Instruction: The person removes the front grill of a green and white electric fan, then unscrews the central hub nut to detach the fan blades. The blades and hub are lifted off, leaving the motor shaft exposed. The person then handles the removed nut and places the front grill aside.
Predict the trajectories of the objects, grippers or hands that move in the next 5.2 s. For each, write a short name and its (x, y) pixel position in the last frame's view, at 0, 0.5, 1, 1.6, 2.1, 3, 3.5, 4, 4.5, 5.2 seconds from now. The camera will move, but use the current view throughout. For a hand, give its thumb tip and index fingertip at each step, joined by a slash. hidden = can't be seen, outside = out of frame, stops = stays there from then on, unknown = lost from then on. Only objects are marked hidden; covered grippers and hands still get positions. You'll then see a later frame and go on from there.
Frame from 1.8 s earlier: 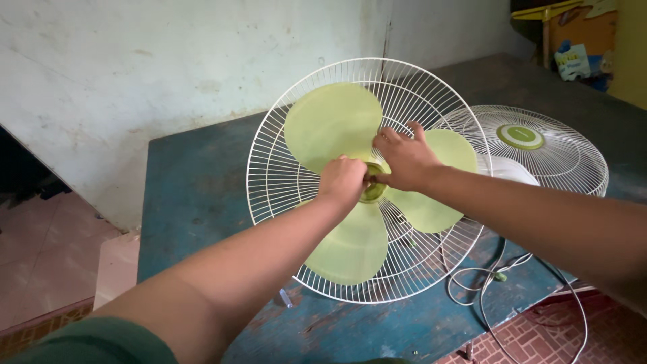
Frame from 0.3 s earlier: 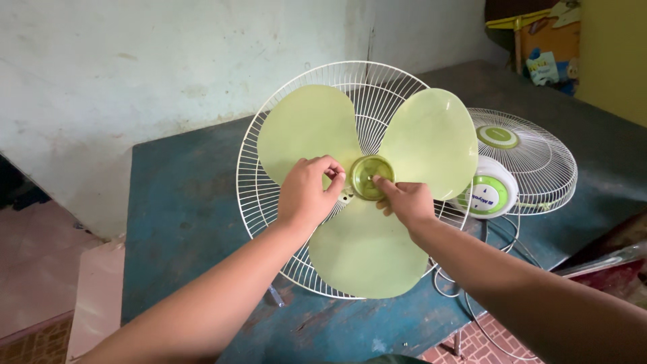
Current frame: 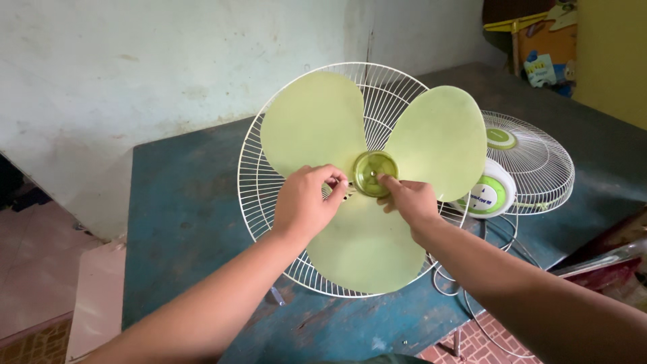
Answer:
green three-blade fan propeller: (375, 174) (372, 166) (389, 166) (441, 153) (483, 141) (519, 126) (546, 128) (549, 119) (529, 128) (498, 147)
left hand: (345, 183)/(341, 181) (327, 188)/(320, 184) (340, 198)/(339, 189) (414, 185)/(412, 181) (468, 171)/(468, 165) (515, 153)/(513, 149) (525, 154)/(530, 145) (527, 145)/(529, 136) (515, 136)/(515, 135) (508, 154)/(502, 143)
right hand: (380, 178)/(380, 196) (383, 175)/(372, 192) (397, 177)/(385, 193) (470, 162)/(454, 175) (526, 153)/(507, 165) (578, 174)/(571, 173) (594, 173)/(590, 172) (597, 157)/(591, 155) (583, 167)/(567, 151) (543, 170)/(530, 161)

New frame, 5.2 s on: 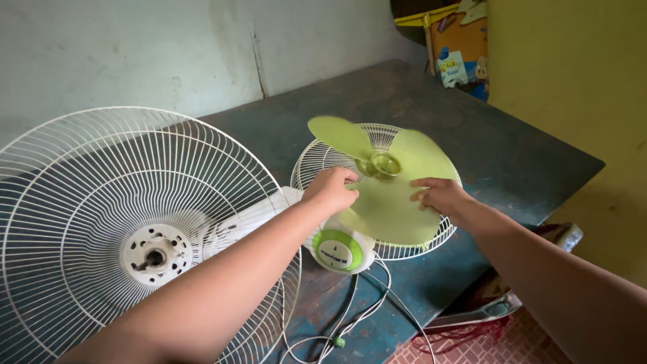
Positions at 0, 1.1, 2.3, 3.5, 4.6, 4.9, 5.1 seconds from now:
left hand: (355, 193)/(354, 177) (355, 187)/(353, 164) (156, 220)/(162, 191) outside outside/(4, 297) (12, 321)/(16, 279) (12, 322)/(13, 278)
right hand: (421, 198)/(411, 185) (397, 184)/(399, 162) (252, 204)/(257, 158) (103, 315)/(123, 252) (90, 327)/(114, 263) (105, 310)/(126, 250) (114, 302)/(131, 245)

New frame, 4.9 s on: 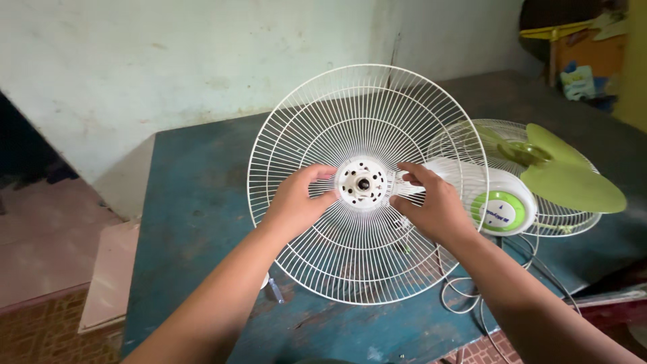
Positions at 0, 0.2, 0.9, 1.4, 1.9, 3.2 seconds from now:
left hand: (336, 195)/(334, 170) (332, 197)/(327, 170) (333, 185)/(331, 156) (371, 191)/(349, 174) (370, 190)/(343, 159) (370, 189)/(360, 187)
right hand: (393, 202)/(402, 165) (389, 200)/(398, 164) (376, 196)/(381, 163) (367, 219)/(381, 181) (370, 201)/(366, 171) (366, 196)/(379, 167)

